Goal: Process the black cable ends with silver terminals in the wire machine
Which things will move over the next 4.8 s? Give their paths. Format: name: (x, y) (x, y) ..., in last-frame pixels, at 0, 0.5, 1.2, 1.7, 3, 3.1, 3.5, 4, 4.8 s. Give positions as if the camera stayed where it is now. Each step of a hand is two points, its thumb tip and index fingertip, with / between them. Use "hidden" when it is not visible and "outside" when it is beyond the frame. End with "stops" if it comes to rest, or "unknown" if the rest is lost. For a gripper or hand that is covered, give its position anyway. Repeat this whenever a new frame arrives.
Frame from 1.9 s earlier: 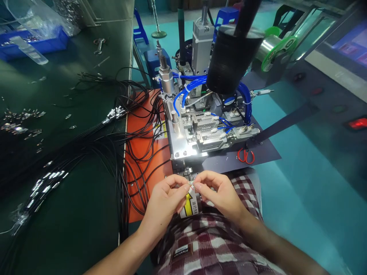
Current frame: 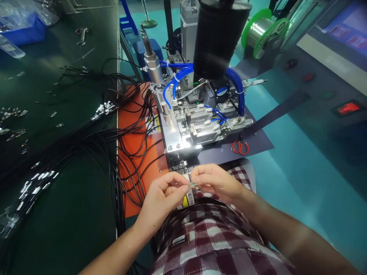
black cable with stripped end: (190, 183) (185, 175) (183, 171) (185, 167) (184, 163) stops
left hand: (191, 185)/(188, 187) (185, 175)/(183, 180) (183, 175)/(185, 177) (178, 170)/(181, 172) (176, 171)/(182, 164) stops
right hand: (192, 181)/(196, 185) (188, 170)/(189, 175) (185, 170)/(189, 175) (190, 161)/(194, 165) stops

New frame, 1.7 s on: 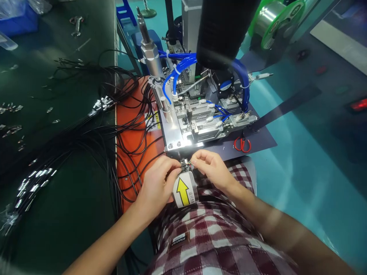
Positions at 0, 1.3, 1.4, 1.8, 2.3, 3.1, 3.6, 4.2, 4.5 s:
left hand: (178, 169)/(181, 171) (176, 169)/(182, 162) stops

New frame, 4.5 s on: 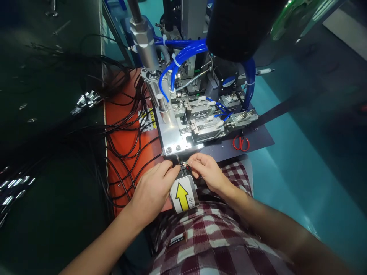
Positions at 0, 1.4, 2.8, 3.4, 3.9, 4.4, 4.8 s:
black cable with stripped end: (183, 165) (186, 167) (184, 164) (182, 166) (180, 166) (159, 171) hidden
left hand: (170, 174)/(179, 168) (174, 179)/(184, 166) (174, 177)/(184, 165) (170, 196)/(165, 173) (161, 190)/(161, 171) (159, 189)/(161, 172) (154, 166)/(158, 152)
right hand: (187, 160)/(190, 166) (189, 163)/(190, 171) (186, 159)/(191, 167) (187, 161)/(191, 168) (188, 160)/(190, 167) (213, 168)/(210, 172) (217, 173)/(214, 175)

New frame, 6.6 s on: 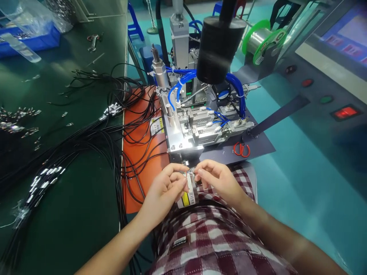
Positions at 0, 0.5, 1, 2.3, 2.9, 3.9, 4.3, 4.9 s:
black cable with stripped end: (189, 173) (188, 178) (187, 179) (187, 183) (187, 180) stops
left hand: (191, 178)/(189, 173) (188, 183)/(184, 187) (189, 183)/(181, 187) (191, 183)/(183, 186) (190, 184)/(191, 180) (186, 179)/(184, 182) stops
right hand: (196, 170)/(197, 174) (195, 170)/(197, 174) (188, 176)/(192, 181) (193, 182)/(190, 186) (188, 180)/(191, 188) (187, 183)/(187, 192) (185, 184)/(186, 195) (188, 179)/(189, 181)

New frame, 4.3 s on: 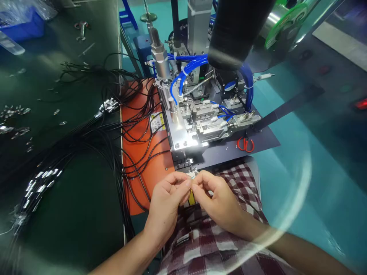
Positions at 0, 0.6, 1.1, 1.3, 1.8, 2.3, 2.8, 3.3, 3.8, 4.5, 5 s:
black cable with stripped end: (192, 181) (192, 179) (191, 180) (191, 179) (192, 180) (193, 179) (192, 181) (193, 180) (195, 177) (193, 163) (191, 161)
left hand: (192, 179)/(189, 183) (194, 178)/(190, 183) (190, 178)/(188, 183) (191, 177)/(189, 183) (192, 177)/(191, 183) (193, 178)/(190, 186) (194, 179)/(190, 186) (195, 179)/(190, 185) (196, 180)/(195, 179) (184, 169)/(192, 163) (182, 168)/(190, 160)
right hand: (191, 184)/(192, 195) (194, 178)/(195, 180) (191, 181)/(194, 183) (193, 177)/(193, 182) (193, 177)/(196, 184) (196, 176)/(195, 180) (193, 179)/(195, 183) (193, 178)/(196, 184) (198, 174)/(203, 182) (196, 158)/(199, 164) (194, 156)/(198, 163)

